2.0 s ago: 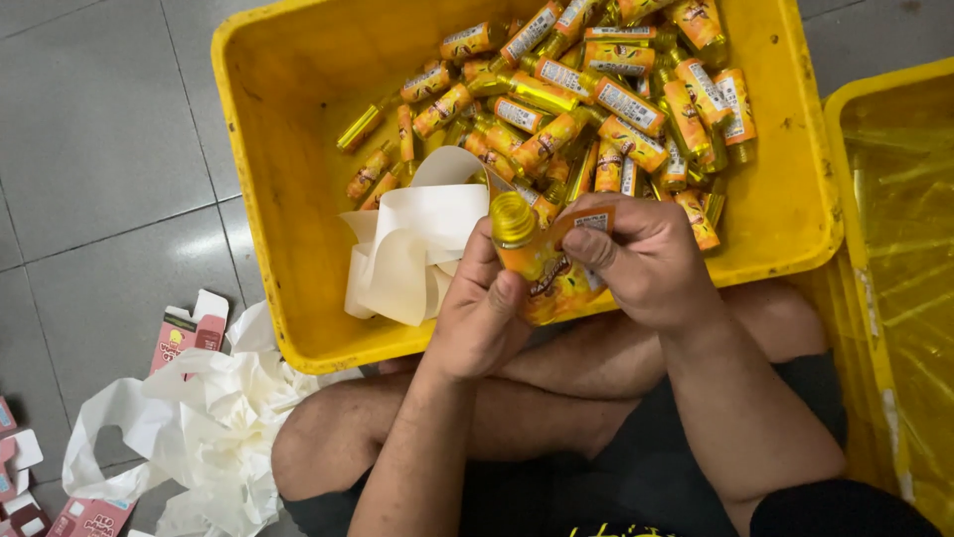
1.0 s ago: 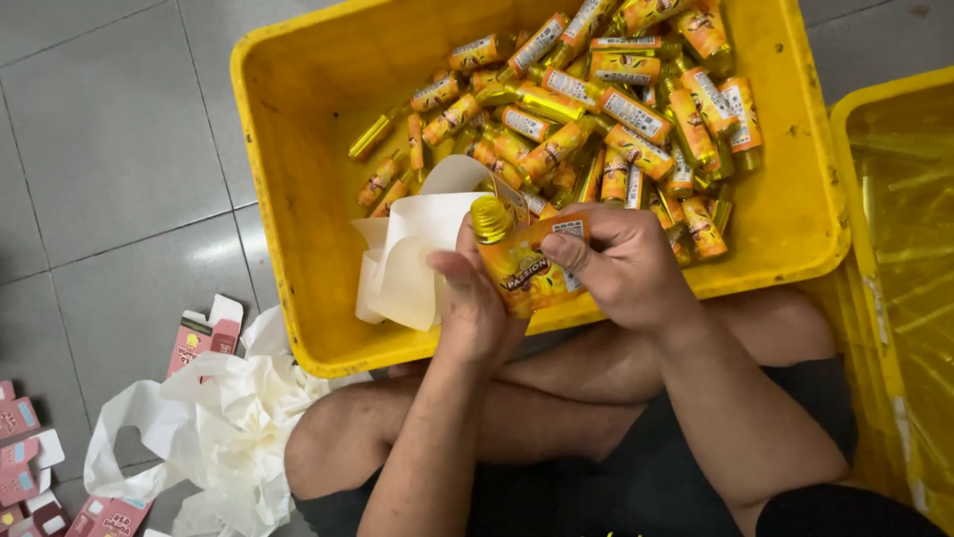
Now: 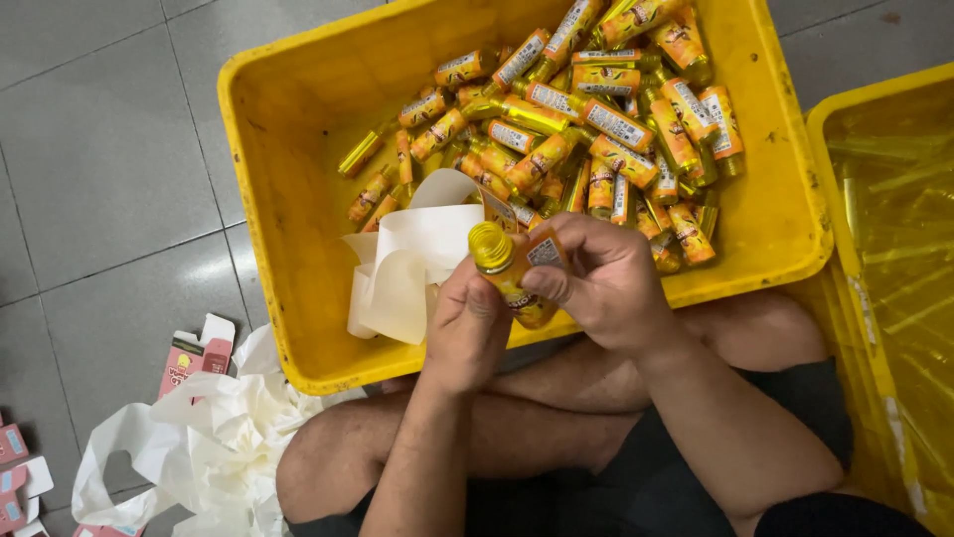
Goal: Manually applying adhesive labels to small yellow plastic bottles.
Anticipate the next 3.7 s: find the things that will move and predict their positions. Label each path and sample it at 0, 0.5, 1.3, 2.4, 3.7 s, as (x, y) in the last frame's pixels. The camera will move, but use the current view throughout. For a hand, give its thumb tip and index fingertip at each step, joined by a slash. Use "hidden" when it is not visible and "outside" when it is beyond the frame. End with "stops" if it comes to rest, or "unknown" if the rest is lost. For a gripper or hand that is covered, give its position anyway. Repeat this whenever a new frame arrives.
small yellow plastic bottle: (507, 273) (501, 273) (392, 309) hidden hidden
orange adhesive label: (529, 276) (518, 281) (412, 323) hidden hidden
roll of orange labels with white backing strip: (425, 251) (425, 251) (425, 251) (427, 245) (455, 241)
left hand: (472, 279)/(526, 243) (495, 281)/(509, 249) (368, 293)/(375, 303) (487, 279)/(469, 231) (453, 274)/(448, 268)
right hand: (521, 280)/(544, 285) (503, 305)/(556, 279) (431, 340)/(440, 299) (526, 243)/(539, 202) (527, 234)/(517, 206)

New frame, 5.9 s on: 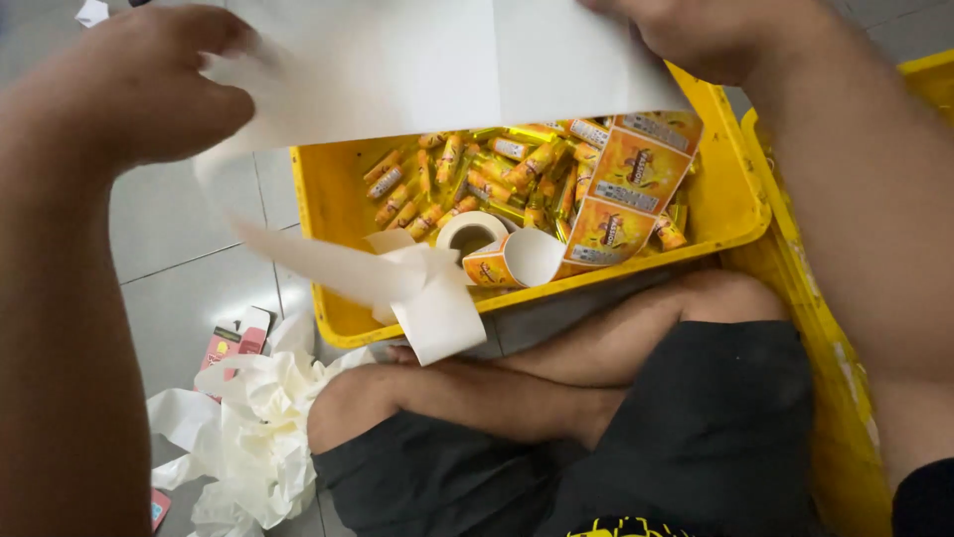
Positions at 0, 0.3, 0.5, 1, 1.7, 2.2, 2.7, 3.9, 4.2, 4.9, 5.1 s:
roll of orange labels with white backing strip: (507, 149) (525, 156) (539, 162) (485, 199) (462, 207) (499, 186) (491, 221) (498, 225) (496, 234) (490, 253) (498, 242)
orange adhesive label: hidden hidden hidden hidden hidden hidden hidden (491, 226) (532, 199) (637, 132) (616, 186)
left hand: (193, 118)/(205, 34) (491, 236)/(452, 92) (431, 198)/(438, 160) (199, 231)/(215, 197) (243, 279)/(257, 243) (423, 215)/(424, 184) (388, 219)/(378, 155) (463, 242)/(458, 180) (469, 247)/(471, 180) (387, 250)/(387, 201) (543, 273)/(509, 197)

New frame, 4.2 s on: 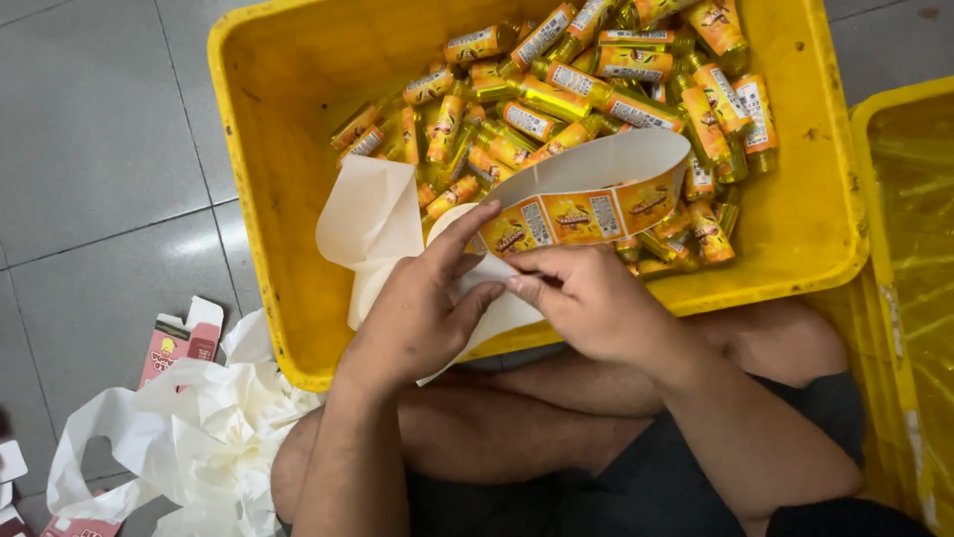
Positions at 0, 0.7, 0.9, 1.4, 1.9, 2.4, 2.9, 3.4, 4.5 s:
roll of orange labels with white backing strip: (514, 231) (508, 255) (430, 258) stops
orange adhesive label: (579, 237) (745, 145) (713, 247) (834, 459) outside outside outside (519, 284) (513, 298)
left hand: (490, 298)/(492, 207) (378, 286)/(375, 218) (597, 367)/(553, 258) (802, 479)/(821, 392) outside outside (443, 315)/(423, 287) (432, 291)/(437, 253) (424, 286)/(454, 237)
right hand: (521, 285)/(507, 265) (819, 146)/(805, 175) (705, 256)/(692, 219) (853, 485)/(840, 440) outside outside outside (511, 269)/(525, 264) (511, 278)/(526, 270)

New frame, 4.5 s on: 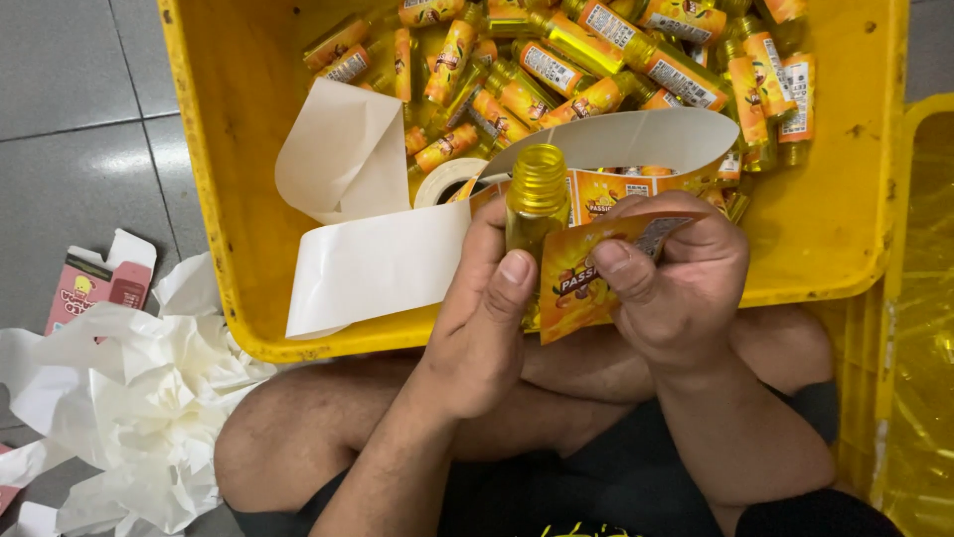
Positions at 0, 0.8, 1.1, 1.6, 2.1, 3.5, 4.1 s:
orange adhesive label: (604, 273) (600, 272) (601, 273) (590, 282) (611, 290) (567, 214) (580, 246)
small yellow plastic bottle: (535, 224) (538, 234) (539, 240) (537, 253) (550, 263) (515, 205) (512, 219)
left hand: (519, 255)/(553, 189) (525, 261)/(557, 188) (531, 265)/(566, 187) (524, 280)/(564, 191) (610, 382)/(578, 207) (555, 265)/(529, 196) (516, 232)/(532, 207)
right hand: (609, 249)/(622, 239) (606, 246)/(616, 239) (602, 249)/(612, 241) (624, 244)/(607, 246) (655, 239)/(625, 249) (602, 186)/(583, 207) (595, 245)/(613, 274)

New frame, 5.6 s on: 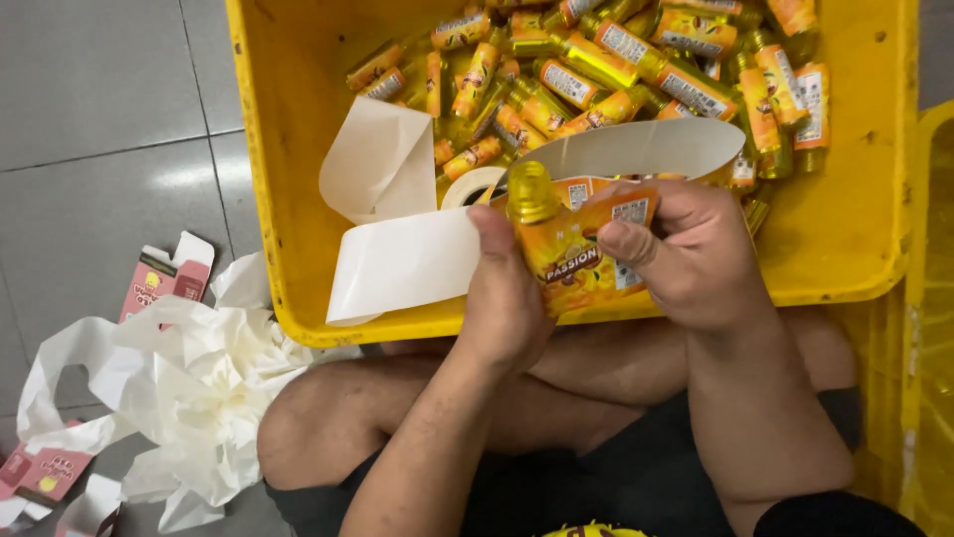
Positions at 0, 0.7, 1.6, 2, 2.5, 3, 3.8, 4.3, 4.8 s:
orange adhesive label: (584, 257) (605, 253) (592, 251) (593, 264) (584, 270) (582, 249) (578, 242) (584, 248) (591, 269)
small yellow plastic bottle: (540, 236) (566, 236) (549, 230) (551, 238) (542, 241) (533, 219) (532, 225) (541, 233) (563, 255)
left hand: (466, 214)/(585, 189) (527, 241)/(584, 177) (509, 230)/(569, 189) (505, 238)/(582, 200) (507, 255)/(565, 203) (539, 225)/(541, 192) (529, 243)/(544, 206) (525, 249)/(548, 205) (543, 267)/(574, 241)
right hand: (607, 223)/(598, 231) (639, 209)/(636, 265) (650, 203)/(637, 263) (654, 202)/(631, 267) (654, 213)/(625, 267) (643, 225)/(629, 245) (635, 187)/(610, 235) (632, 191)/(614, 234) (632, 195)/(628, 250)

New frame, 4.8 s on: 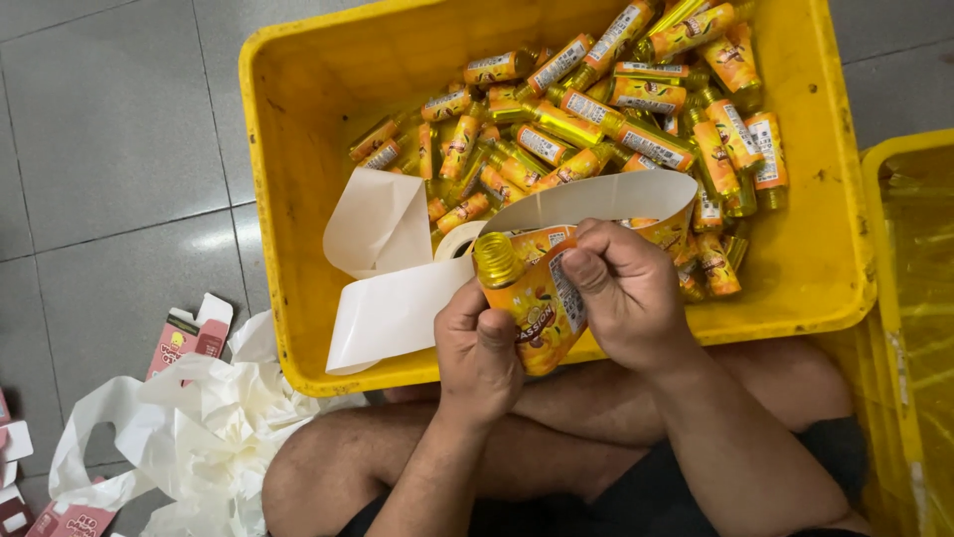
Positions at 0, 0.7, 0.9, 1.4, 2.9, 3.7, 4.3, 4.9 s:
orange adhesive label: (540, 310) (542, 312) (543, 311) (542, 308) (508, 284) stops
small yellow plastic bottle: (514, 298) (525, 299) (529, 300) (528, 295) (490, 271) (482, 276) (487, 281) (479, 282)
left hand: (490, 310)/(530, 285) (501, 316)/(534, 286) (506, 311)/(533, 274) (497, 300)/(531, 262) (453, 265)/(469, 221) (437, 270)/(458, 225) (450, 279)/(469, 227) (439, 269)/(466, 230)
right hand: (568, 242)/(574, 291) (567, 243)/(569, 289) (564, 245)/(570, 288) (559, 247)/(564, 276) (524, 306)/(549, 310) (526, 306)/(547, 297) (534, 287)/(536, 281) (533, 280)/(549, 299)

